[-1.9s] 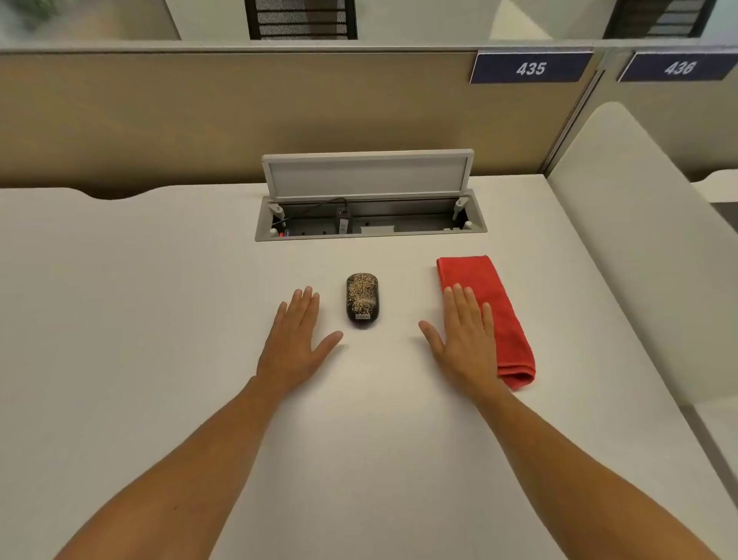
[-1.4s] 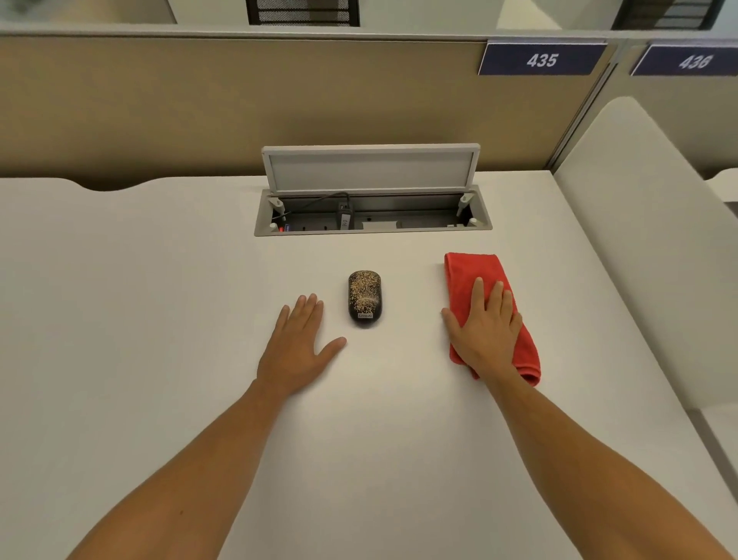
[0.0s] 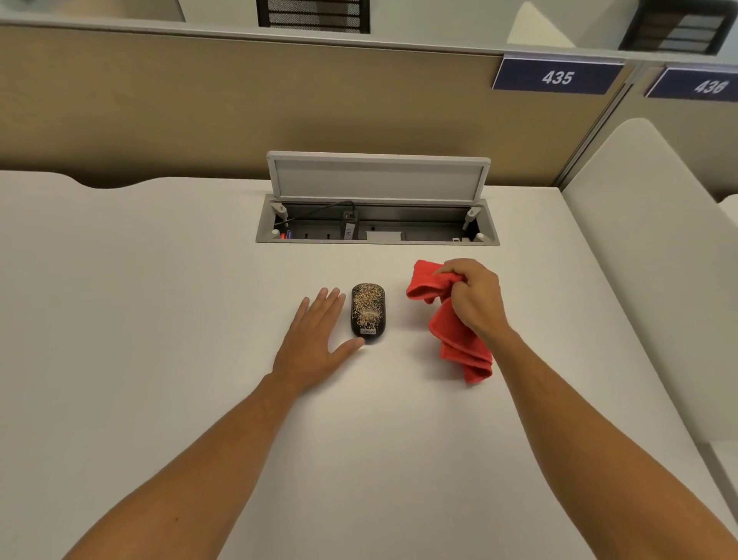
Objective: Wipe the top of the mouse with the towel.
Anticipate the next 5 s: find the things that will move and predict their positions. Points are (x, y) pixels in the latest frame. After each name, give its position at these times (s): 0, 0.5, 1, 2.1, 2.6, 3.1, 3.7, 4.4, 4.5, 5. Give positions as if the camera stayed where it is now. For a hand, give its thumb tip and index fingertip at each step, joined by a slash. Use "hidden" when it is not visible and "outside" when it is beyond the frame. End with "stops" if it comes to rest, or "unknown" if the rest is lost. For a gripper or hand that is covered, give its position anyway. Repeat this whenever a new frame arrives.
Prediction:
red towel: (453, 320) (434, 315) (417, 314) (422, 313) (438, 305) (444, 309) (427, 311) (426, 310) (432, 311) (425, 314)
right hand: (461, 289)/(437, 277) (409, 287)/(418, 280) (397, 285)/(381, 270) (392, 294)/(380, 284) (411, 283)/(392, 269) (407, 289)/(394, 275) (386, 294)/(379, 277) (387, 291)/(378, 273) (391, 291)/(385, 276) (390, 298)/(377, 280)

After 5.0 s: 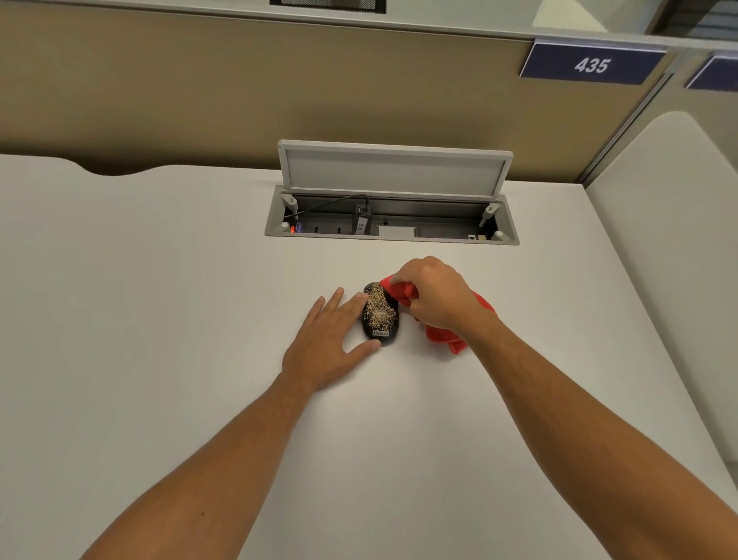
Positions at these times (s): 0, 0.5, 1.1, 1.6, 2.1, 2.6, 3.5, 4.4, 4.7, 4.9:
red towel: (442, 318) (441, 341) (434, 331) (443, 355) (439, 319) (429, 322) (441, 312) (434, 353) (439, 371) (448, 351)
right hand: (404, 299)/(391, 280) (420, 328)/(399, 308) (424, 309)/(397, 289) (430, 340)/(400, 326) (422, 294)/(405, 272) (409, 290)/(399, 278) (409, 282)/(401, 262) (421, 338)/(401, 321) (423, 353)/(400, 338) (427, 322)/(411, 300)

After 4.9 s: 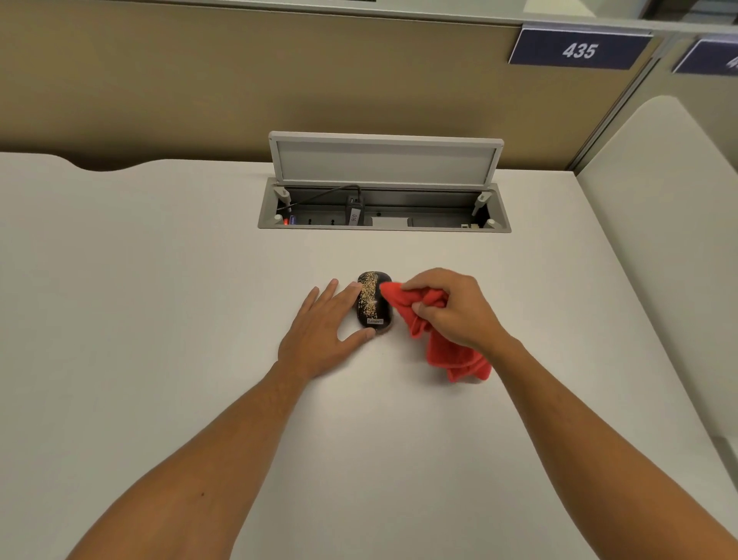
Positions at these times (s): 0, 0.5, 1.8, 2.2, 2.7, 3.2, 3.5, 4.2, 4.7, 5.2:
red towel: (441, 336) (430, 337) (432, 356) (427, 352) (420, 320) (411, 309) (412, 309) (413, 311) (416, 308) (424, 311)
right hand: (420, 309)/(403, 287) (409, 309)/(389, 290) (408, 321)/(396, 303) (407, 316)/(400, 295) (410, 273)/(406, 256) (396, 261)/(391, 249) (401, 260)/(393, 249) (400, 264)/(393, 253) (394, 262)/(382, 254) (399, 264)/(387, 257)

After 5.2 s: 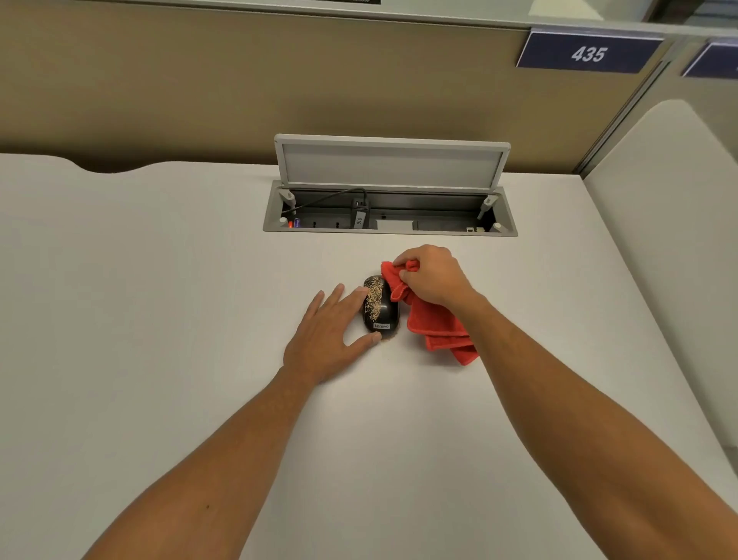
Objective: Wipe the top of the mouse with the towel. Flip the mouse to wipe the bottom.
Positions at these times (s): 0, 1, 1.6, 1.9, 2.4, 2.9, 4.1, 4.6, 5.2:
red towel: (430, 316) (457, 361) (441, 331) (438, 326) (457, 301) (457, 295) (440, 350) (432, 374) (376, 346)
left hand: (377, 331)/(363, 286) (377, 332)/(363, 286) (378, 332)/(363, 287) (377, 331)/(362, 286) (377, 331)/(364, 285) (377, 331)/(364, 285) (378, 333)/(362, 286) (380, 333)/(359, 282) (371, 295)/(369, 273)
right hand: (405, 268)/(393, 261) (424, 322)/(407, 313) (415, 292)/(408, 282) (406, 291)/(396, 281) (402, 281)/(399, 270) (402, 280)/(398, 266) (418, 317)/(400, 305) (409, 335)/(400, 317) (383, 286)/(383, 269)

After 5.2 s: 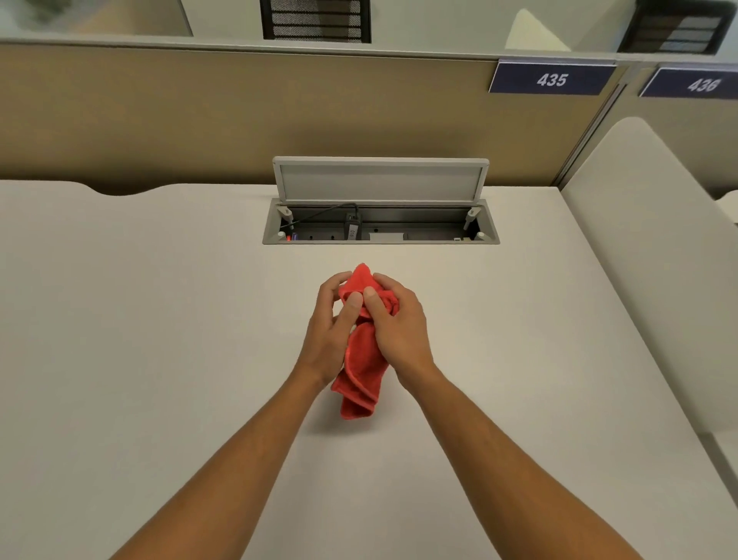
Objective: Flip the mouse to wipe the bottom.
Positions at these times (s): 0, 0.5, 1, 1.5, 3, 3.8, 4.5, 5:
red towel: (363, 341) (346, 346) (343, 331) (350, 327) (339, 322) (343, 313) stops
left hand: (357, 293)/(357, 275) (375, 317)/(354, 284) (365, 326)/(361, 276) (372, 329)/(375, 288) (355, 302)/(353, 279) (361, 293)/(372, 274) (353, 286)/(357, 281) (356, 290)/(364, 280)
right hand: (369, 286)/(369, 272) (373, 289)/(344, 292) (385, 308)/(380, 298) (382, 309)/(373, 283) stops

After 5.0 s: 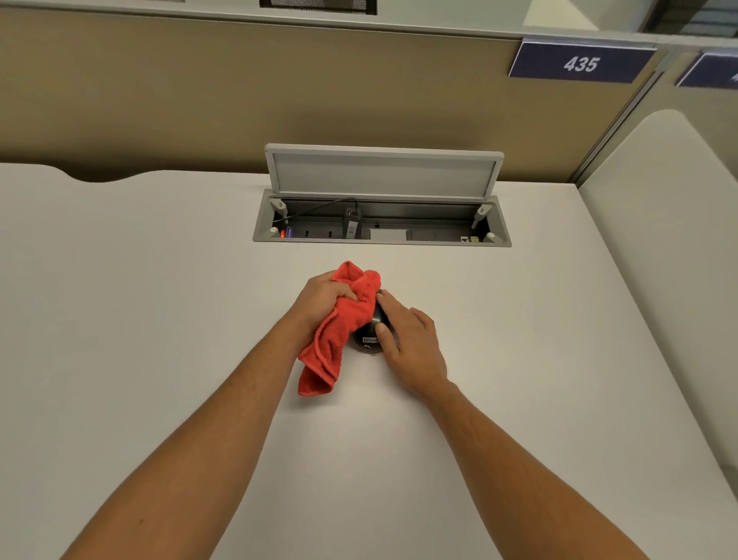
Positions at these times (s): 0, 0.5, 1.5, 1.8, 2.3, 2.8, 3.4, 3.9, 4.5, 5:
red towel: (339, 324) (341, 328) (336, 323) (328, 319) (328, 310) (335, 320) (331, 315) (338, 317) (329, 323) (330, 331)
left hand: (353, 299)/(363, 288) (359, 304)/(369, 292) (355, 295)/(363, 294) (338, 289)/(354, 287) (340, 279)/(349, 272) (347, 297)/(364, 295) (345, 281)/(350, 289) (353, 287)/(362, 288) (340, 290)/(348, 297) (349, 297)/(356, 291)
right hand: (382, 324)/(376, 293) (381, 323)/(375, 293) (383, 324)/(378, 296) (382, 324)/(378, 296) (384, 324)/(379, 297) (382, 325)/(377, 293) (383, 325)/(379, 298) (383, 324)/(377, 292) (383, 325)/(378, 296) (389, 318)/(395, 286)

